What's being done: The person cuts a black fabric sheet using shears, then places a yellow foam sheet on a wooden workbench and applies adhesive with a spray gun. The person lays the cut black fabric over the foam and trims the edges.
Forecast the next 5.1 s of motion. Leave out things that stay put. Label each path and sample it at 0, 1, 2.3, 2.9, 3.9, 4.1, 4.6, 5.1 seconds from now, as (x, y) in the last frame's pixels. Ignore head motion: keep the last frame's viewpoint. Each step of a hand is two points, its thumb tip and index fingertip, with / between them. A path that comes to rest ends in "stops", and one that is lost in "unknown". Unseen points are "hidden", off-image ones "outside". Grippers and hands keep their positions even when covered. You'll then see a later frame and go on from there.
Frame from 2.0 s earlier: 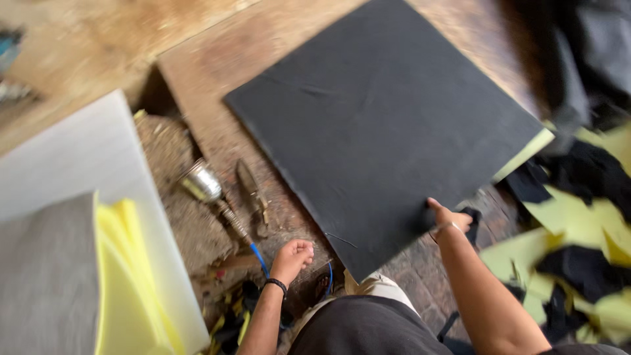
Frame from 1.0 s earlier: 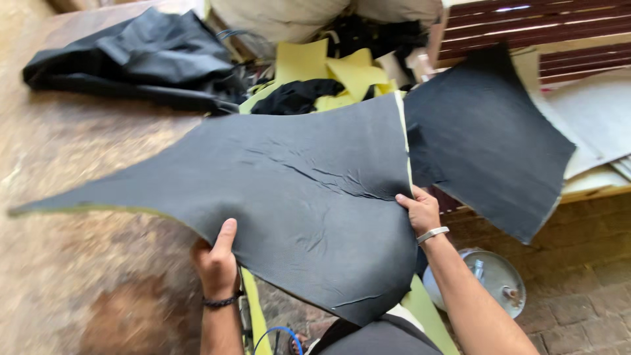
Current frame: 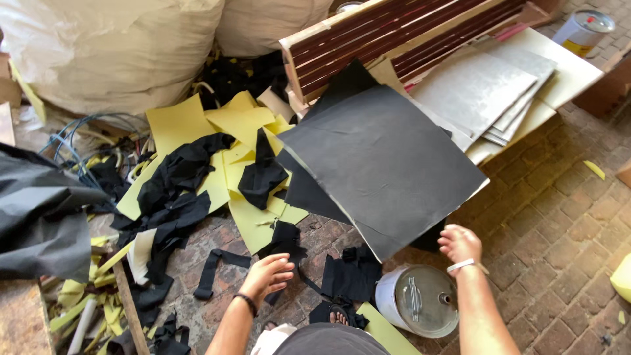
left hand: (283, 261)/(287, 256) (98, 309)/(105, 304) outside outside outside outside unknown
right hand: (449, 228)/(449, 225) (191, 232)/(194, 229) outside outside outside outside unknown

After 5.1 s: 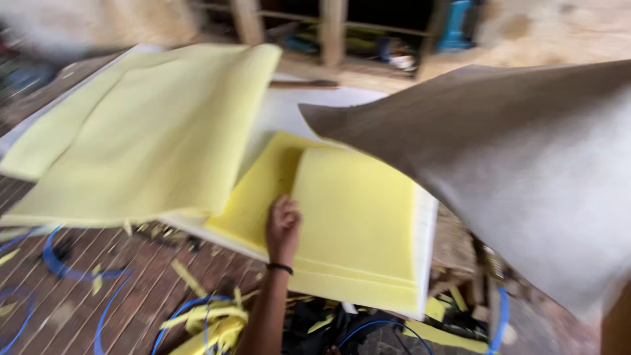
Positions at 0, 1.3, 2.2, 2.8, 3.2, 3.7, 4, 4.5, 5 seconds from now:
square yellow foam sheet with grey backing: (523, 158) outside outside outside outside outside outside outside outside
left hand: (301, 214)/(284, 194) (566, 279)/(551, 277) (532, 288)/(515, 281) (541, 322)/(527, 312) (527, 329)/(515, 319) (500, 300)/(492, 292) (474, 249)/(470, 242) (495, 231)/(495, 223) (595, 301)/(581, 271)
right hand: (592, 133)/(600, 121) outside outside outside outside outside (607, 293)/(600, 281) (562, 309)/(571, 259) (575, 301)/(567, 270)

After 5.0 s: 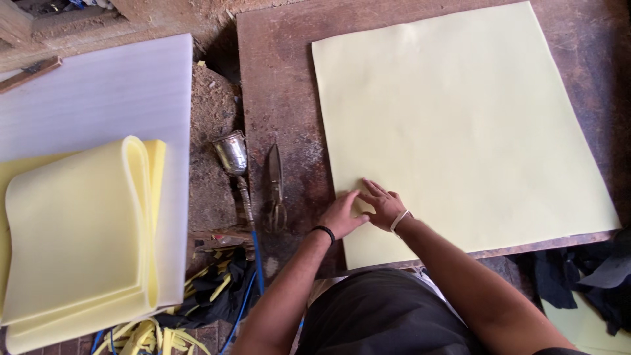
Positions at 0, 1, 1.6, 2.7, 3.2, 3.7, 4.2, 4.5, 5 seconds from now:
metal spray gun: (236, 168) (236, 168) (236, 168) (249, 156) (251, 155) (252, 148) (356, 99) (427, 60) (404, 23)
blue air hose: (258, 266) (258, 266) (258, 266) (258, 266) (258, 266) (258, 266) (329, 234) (372, 215) (380, 200)
left hand: (365, 217)/(356, 190) (364, 208)/(338, 209) (351, 215)/(340, 217) (262, 183)/(256, 190) (264, 186)/(254, 188) (263, 192)/(250, 187) (336, 162)/(327, 146) (368, 235)/(366, 236) (345, 244)/(344, 259)
right hand: (361, 218)/(353, 190) (509, 172)/(530, 152) (434, 183)/(434, 160) (351, 215)/(337, 191) (352, 216)/(338, 190) (353, 217)/(339, 192) (327, 149)/(340, 129) (398, 105)/(402, 97) (389, 66)/(394, 68)

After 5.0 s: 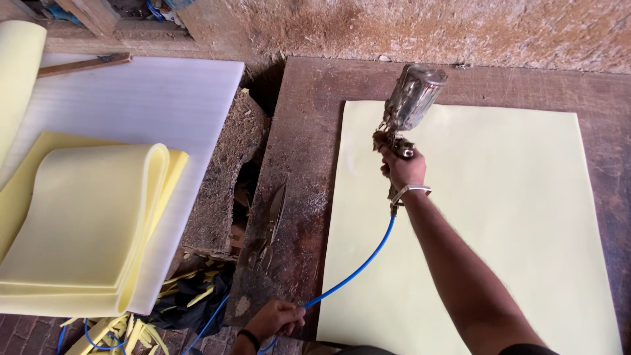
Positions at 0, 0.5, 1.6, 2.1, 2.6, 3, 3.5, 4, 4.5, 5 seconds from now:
metal spray gun: (406, 113) (468, 94) outside outside outside outside outside outside (514, 337) outside
blue air hose: (355, 271) (380, 259) (456, 264) (458, 296) outside outside outside outside outside outside
left hand: (301, 310)/(297, 325) (318, 300)/(314, 316) (369, 272)/(368, 277) (366, 281)/(365, 284) (371, 330)/(370, 330) outside outside outside outside outside
right hand: (384, 148)/(389, 151) (435, 129)/(440, 130) outside outside outside outside outside outside outside/(487, 336) (565, 322)/(581, 288)

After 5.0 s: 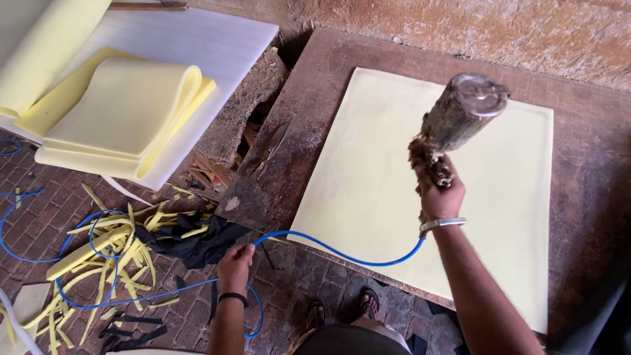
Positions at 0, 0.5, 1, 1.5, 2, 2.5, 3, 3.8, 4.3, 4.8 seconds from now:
metal spray gun: (452, 128) (417, 201) (470, 139) (500, 160) (494, 244) (501, 167) (550, 182) (581, 270) (604, 165) outside
blue air hose: (340, 254) (347, 278) (355, 259) (373, 271) (381, 298) (371, 280) (382, 274) (410, 321) (417, 273) (431, 284)
left hand: (253, 247)/(254, 249) (291, 240)/(289, 234) (278, 237)/(278, 238) (294, 240)/(294, 241) (334, 243)/(335, 241) (296, 240)/(296, 241) (307, 239)/(309, 238) (362, 242)/(363, 238) (336, 232)/(336, 230) (363, 228)/(362, 225)
right hand: (420, 168)/(437, 152) (407, 240)/(408, 241) (439, 181)/(452, 161) (465, 198)/(482, 183) (467, 280)/(470, 278) (464, 210)/(477, 191) (500, 214)/(521, 200) (529, 298)/(544, 283) (546, 200)/(563, 185) (576, 239)/(599, 228)

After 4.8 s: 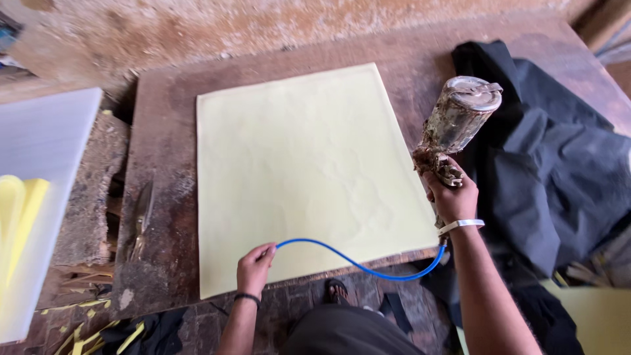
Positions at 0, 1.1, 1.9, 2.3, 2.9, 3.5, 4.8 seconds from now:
metal spray gun: (452, 133) (456, 99) (476, 204) (396, 227) (269, 204) (305, 216) (376, 171)
blue air hose: (355, 264) (354, 253) (367, 308) (334, 323) (269, 333) (284, 344) (323, 297)
left hand: (275, 248)/(274, 244) (272, 254)/(272, 250) (295, 257)/(296, 254) (274, 280)/(275, 275) (187, 325)/(190, 321) (207, 313)/(209, 306) (247, 264)/(250, 263)
right hand: (426, 175)/(438, 157) (424, 143)/(437, 125) (450, 239)/(462, 221) (387, 280)/(391, 257) (272, 255)/(278, 230) (308, 270)/(317, 244) (363, 218)/(373, 198)

